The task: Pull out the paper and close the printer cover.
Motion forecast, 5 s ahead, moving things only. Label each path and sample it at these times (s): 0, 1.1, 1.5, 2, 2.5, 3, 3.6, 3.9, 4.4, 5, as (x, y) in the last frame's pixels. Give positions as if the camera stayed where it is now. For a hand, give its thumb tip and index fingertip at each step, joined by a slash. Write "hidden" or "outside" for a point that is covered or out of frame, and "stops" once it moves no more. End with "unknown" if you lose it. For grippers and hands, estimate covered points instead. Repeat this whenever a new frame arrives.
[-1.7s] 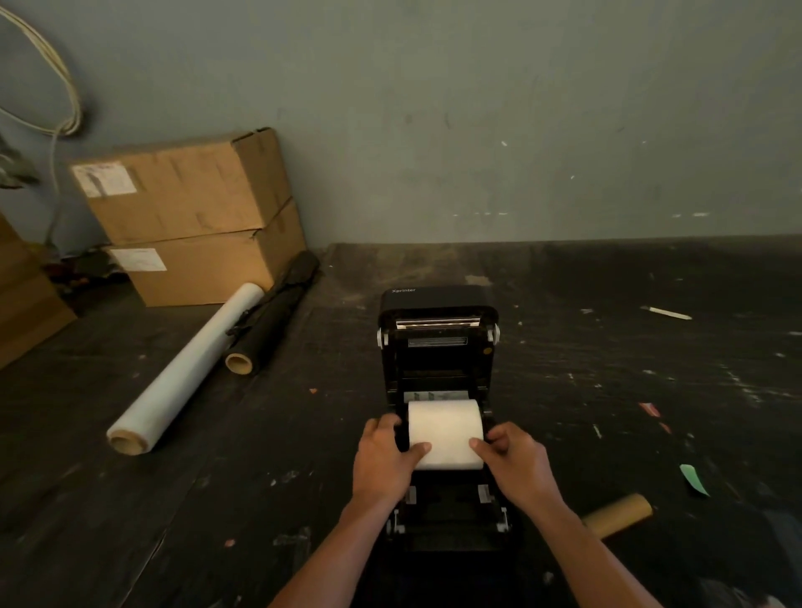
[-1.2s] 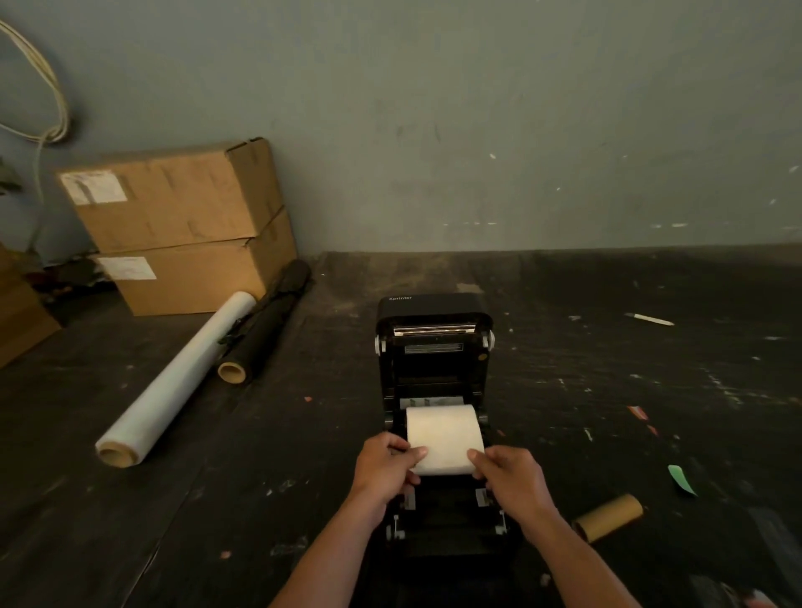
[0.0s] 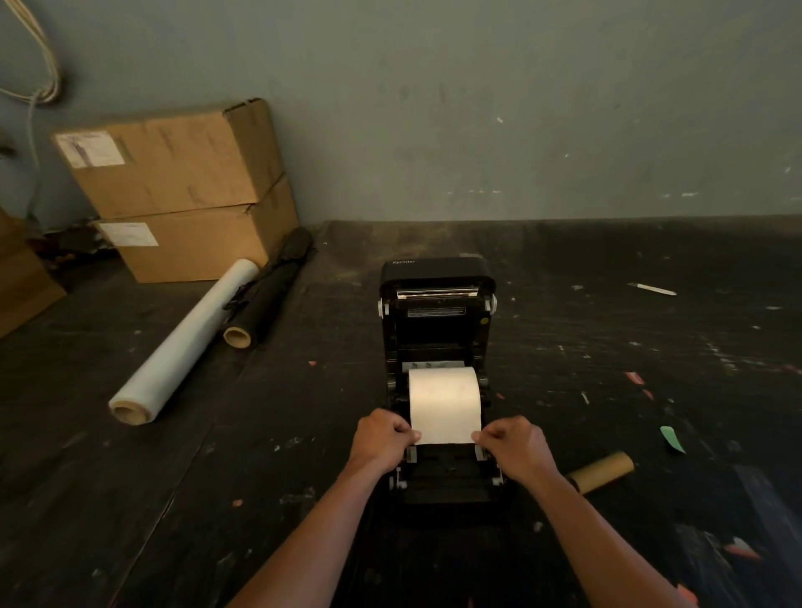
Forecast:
left hand: (420, 432)/(415, 434) (418, 439)/(414, 437) (417, 438)/(415, 437) (416, 441)/(411, 441) (415, 438)/(404, 443) (424, 437)/(399, 441) (419, 437)/(398, 442) (418, 441)/(402, 444) (441, 445)/(442, 433) (445, 462)/(443, 458)
right hand: (473, 433)/(473, 439) (474, 435)/(472, 439) (471, 433)/(472, 440) (471, 434)/(470, 440) (471, 433)/(474, 447) (470, 436)/(471, 441) (470, 435)/(470, 435) (470, 435)/(473, 439) (470, 444)/(479, 434) (467, 425)/(470, 420)

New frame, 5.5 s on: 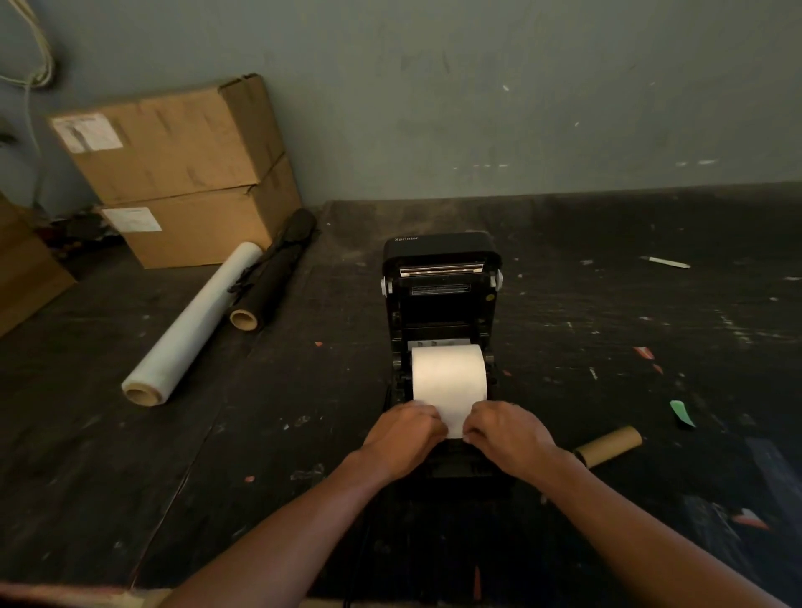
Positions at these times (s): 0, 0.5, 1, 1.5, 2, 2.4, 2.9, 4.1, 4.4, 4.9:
left hand: (444, 432)/(446, 437) (446, 431)/(441, 430) (425, 435)/(429, 433) (423, 431)/(428, 427) (421, 434)/(430, 428) (418, 440)/(428, 438) (423, 440)/(423, 444) (420, 417)/(418, 420) stops
right hand: (460, 427)/(458, 427) (474, 441)/(462, 428) (473, 443)/(464, 431) (482, 443)/(477, 424) (487, 446)/(483, 426) (486, 455)/(480, 432) (476, 441)/(480, 429) (482, 442)/(485, 449) (484, 409)/(483, 411) (483, 410)/(482, 412)

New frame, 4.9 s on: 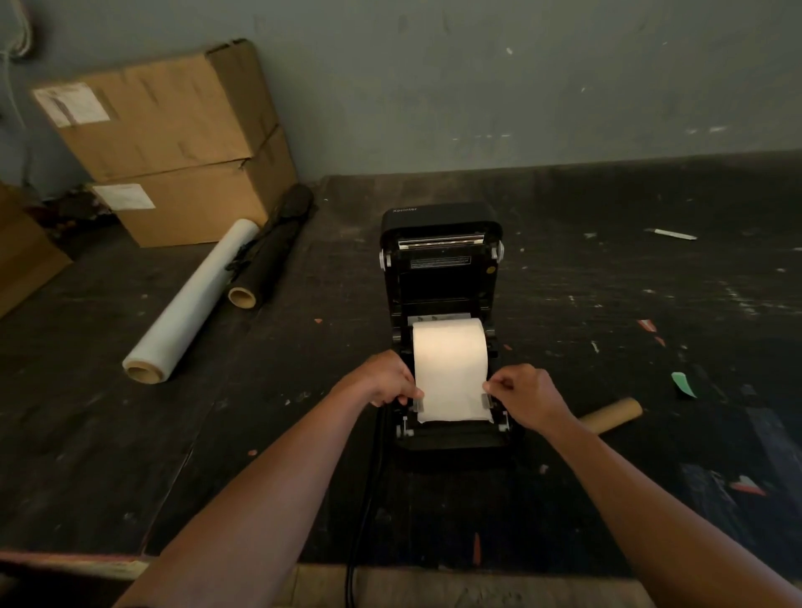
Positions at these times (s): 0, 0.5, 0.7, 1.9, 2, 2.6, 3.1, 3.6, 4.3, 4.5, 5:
white label paper roll: (450, 362) (449, 366) (449, 367) (467, 415) (469, 421) (476, 431) (490, 553) stops
black label printer cover: (441, 253) (441, 253) (441, 253) (441, 253) (441, 253) (441, 253) (442, 258) (442, 259) (452, 312) (450, 335) (450, 357)
left hand: (422, 391)/(418, 396) (435, 421)/(433, 403) (435, 420)/(435, 409) (423, 479)/(424, 480) (425, 486)/(426, 485) (426, 498)/(428, 494) (391, 268)/(388, 255) (406, 211)/(388, 209) (411, 312)/(385, 280) (420, 349)/(377, 322) (424, 405)/(386, 371)
right hand: (483, 383)/(482, 385) (471, 419)/(467, 412) (472, 411)/(468, 412) (485, 477)/(480, 469) (485, 483)/(480, 475) (487, 492)/(481, 486) (502, 264)/(504, 250) (470, 211)/(488, 200) (489, 325)/(505, 274) (493, 379)/(508, 316) (498, 423)/(506, 360)

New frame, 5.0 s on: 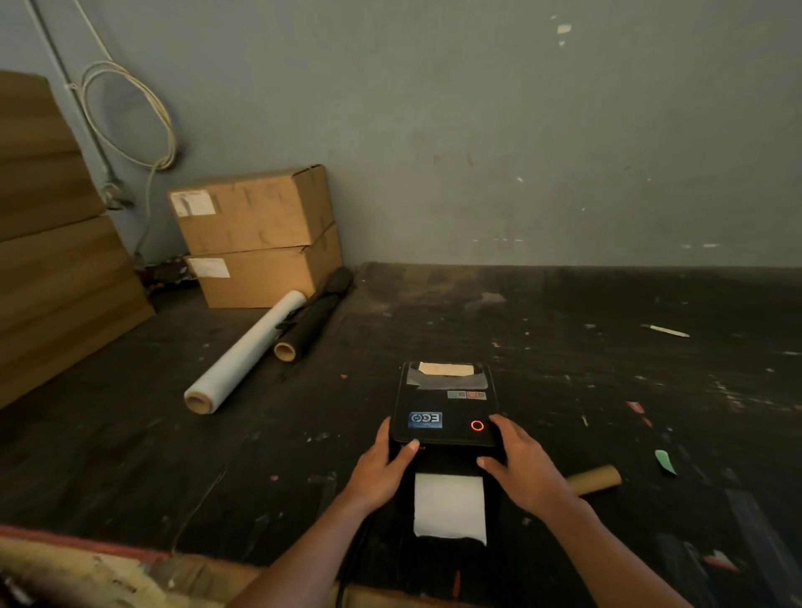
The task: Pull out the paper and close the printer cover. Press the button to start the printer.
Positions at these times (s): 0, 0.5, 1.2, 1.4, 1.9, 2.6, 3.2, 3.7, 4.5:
left hand: (419, 436)/(392, 411) (406, 420)/(391, 422) stops

